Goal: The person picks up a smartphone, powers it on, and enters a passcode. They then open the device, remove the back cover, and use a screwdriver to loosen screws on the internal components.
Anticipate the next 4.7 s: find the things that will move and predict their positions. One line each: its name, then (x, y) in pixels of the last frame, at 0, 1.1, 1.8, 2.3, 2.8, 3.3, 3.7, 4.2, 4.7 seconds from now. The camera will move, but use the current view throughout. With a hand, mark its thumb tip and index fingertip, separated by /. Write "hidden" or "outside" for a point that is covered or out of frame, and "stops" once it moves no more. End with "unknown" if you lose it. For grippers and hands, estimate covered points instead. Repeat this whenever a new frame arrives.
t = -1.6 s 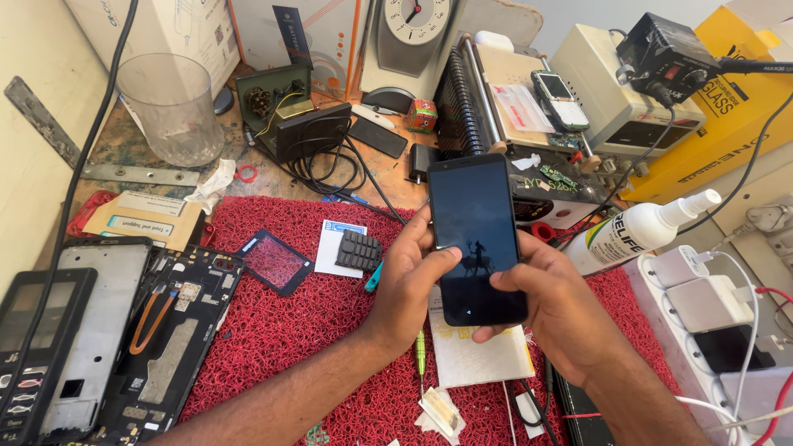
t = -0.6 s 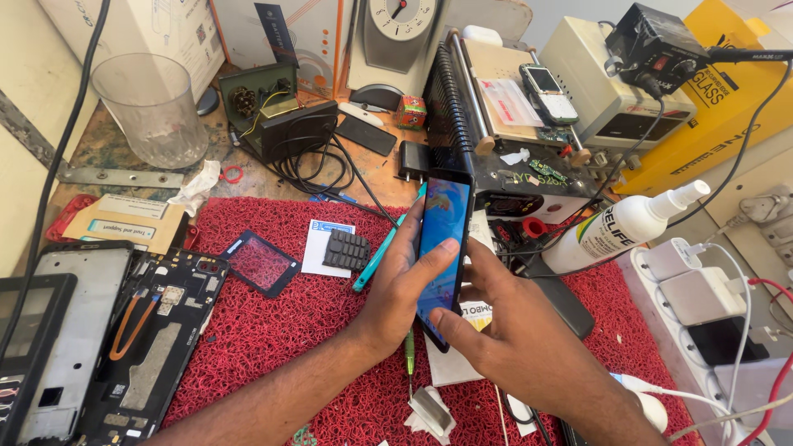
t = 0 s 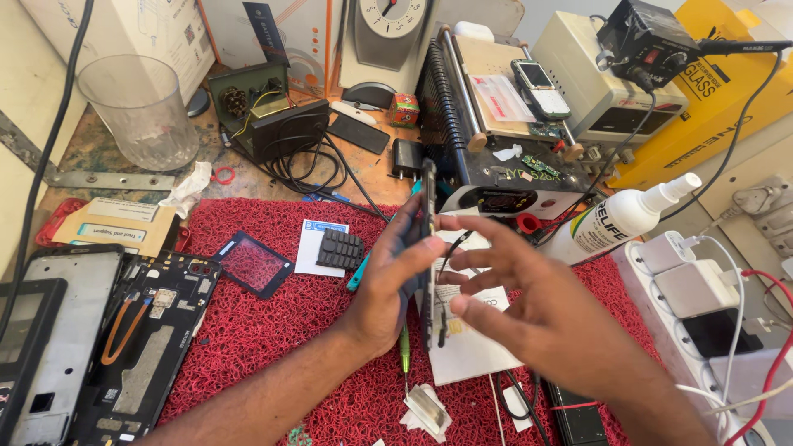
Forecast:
black smartphone with exposed back: (429, 254) (449, 268) (447, 265) (441, 257) (439, 259) (454, 273) (474, 280) (471, 269) (478, 267)
left hand: (431, 243)/(440, 198) (446, 249)/(477, 228) (436, 244)/(471, 218) (424, 228)/(466, 210) (423, 233)/(467, 215) (457, 263)/(470, 215) (506, 320)/(472, 202) (503, 321)/(457, 197) (502, 324)/(454, 196)
right hand: (453, 310)/(455, 218) (480, 266)/(474, 248) (469, 270)/(460, 231) (461, 274)/(459, 231) (468, 279)/(458, 229) (478, 289)/(460, 243) (496, 298)/(473, 250) (495, 289)/(476, 241) (501, 288)/(485, 242)

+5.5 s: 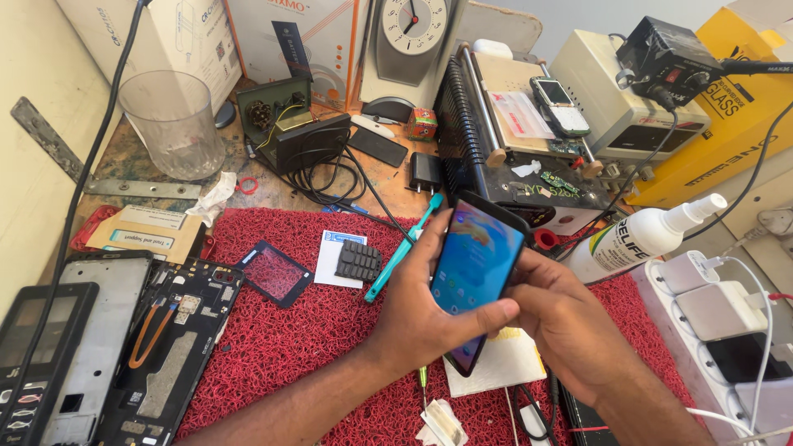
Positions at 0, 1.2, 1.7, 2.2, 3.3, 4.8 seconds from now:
black smartphone with exposed back: (476, 278) (458, 252) (463, 255) (462, 259) (465, 255) (447, 258)
left hand: (508, 308)/(463, 209) (437, 241)/(436, 201) (450, 258)/(439, 199) (444, 250)/(438, 201) (423, 247)/(435, 204) (466, 255)/(455, 211)
right hand: (505, 291)/(477, 256) (469, 307)/(478, 231) (471, 307)/(466, 239) (479, 320)/(464, 242) (504, 316)/(481, 245) (443, 334)/(466, 248)

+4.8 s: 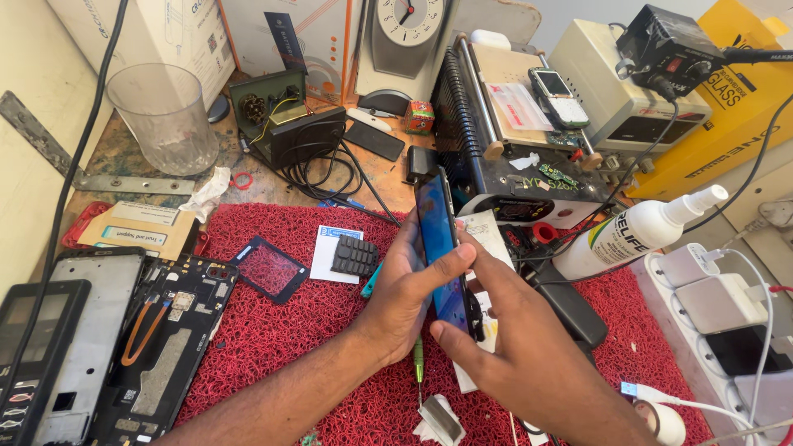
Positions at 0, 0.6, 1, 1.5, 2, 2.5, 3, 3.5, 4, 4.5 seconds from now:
black smartphone with exposed back: (445, 254) (446, 269) (447, 273) (449, 277) (454, 284) (454, 289) (455, 290) (459, 289) (466, 302) (485, 311)
left hand: (463, 251)/(453, 206) (432, 246)/(476, 221) (437, 252)/(494, 227) (442, 253)/(500, 238) (445, 263)/(510, 248) (443, 267)/(516, 259) (447, 264)/(519, 259) (450, 265)/(521, 252) (459, 269)/(531, 278) (471, 267)/(525, 272)
right hand: (441, 330)/(464, 243) (477, 292)/(468, 260) (485, 301)/(470, 263) (494, 301)/(479, 259) (507, 309)/(489, 267) (515, 299)/(498, 282) (521, 303)/(498, 275) (536, 279)/(532, 241) (528, 290)/(526, 235) (564, 296)/(549, 277)

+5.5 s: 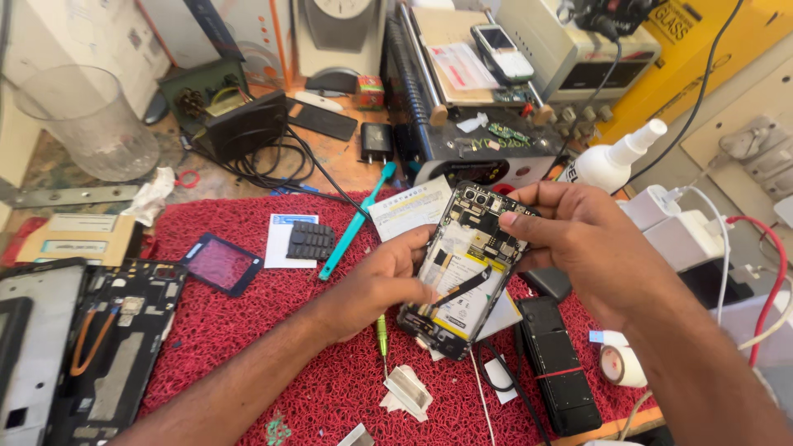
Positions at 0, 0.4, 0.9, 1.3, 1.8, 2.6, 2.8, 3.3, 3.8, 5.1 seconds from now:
black smartphone with exposed back: (465, 269) (351, 398) (243, 443) (226, 440) (254, 414) (241, 434) (245, 437) (255, 443) outside outside
green screwdriver: (382, 334) (382, 334) (377, 341) (372, 347) (395, 311) (345, 429) (347, 436) (351, 443) outside outside
left hand: (438, 295)/(465, 238) (177, 193)/(216, 152) outside outside (270, 436)/(271, 382) outside/(262, 432) outside/(266, 434) outside/(270, 440) outside/(269, 443) outside
right hand: (507, 216)/(496, 210) (329, 311)/(323, 308) (189, 377)/(182, 350) (344, 329)/(368, 291) (389, 332)/(377, 245) outside/(334, 410) outside/(341, 418) outside/(355, 428) outside/(353, 426) outside

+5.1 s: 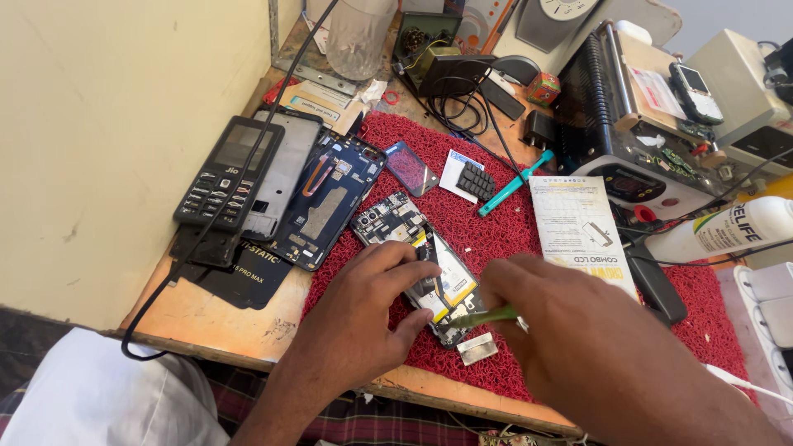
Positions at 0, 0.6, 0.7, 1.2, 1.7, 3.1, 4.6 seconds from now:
green screwdriver: (486, 317) (486, 318) (478, 318) (504, 308) (498, 313) (483, 308) (506, 317)
left hand: (428, 322)/(431, 271) (424, 326)/(433, 277) (424, 324)/(433, 276) (409, 347)/(423, 303) (74, 358)/(58, 359) (76, 327)/(67, 330) (81, 324)/(75, 320)
right hand: (482, 326)/(488, 304) (466, 323)/(465, 298) (474, 335)/(454, 296) (492, 320)/(495, 303) (489, 323)/(482, 300) (477, 315)/(465, 281) (509, 323)/(502, 312)

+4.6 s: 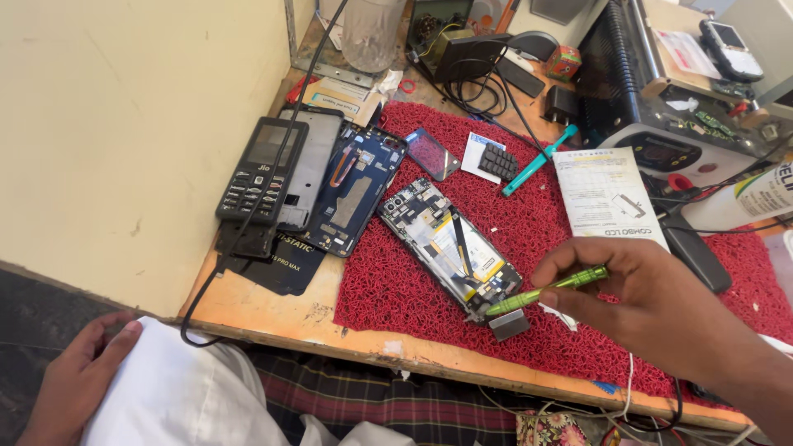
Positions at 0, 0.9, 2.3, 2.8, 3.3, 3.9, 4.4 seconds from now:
green screwdriver: (543, 292) (612, 276) (551, 293) (522, 299) (509, 307) stops
left hand: (140, 320)/(133, 317) (391, 413)/(387, 379) (478, 330)/(468, 256) (474, 332)/(463, 254) (473, 334)/(461, 254) (474, 337)/(460, 257) (466, 339)/(451, 258)
right hand: (547, 299)/(538, 288) (622, 283)/(614, 248) (527, 303)/(540, 280) (524, 314)/(519, 284) (528, 326)/(582, 340) (520, 326)/(579, 345) (533, 332)/(512, 302)

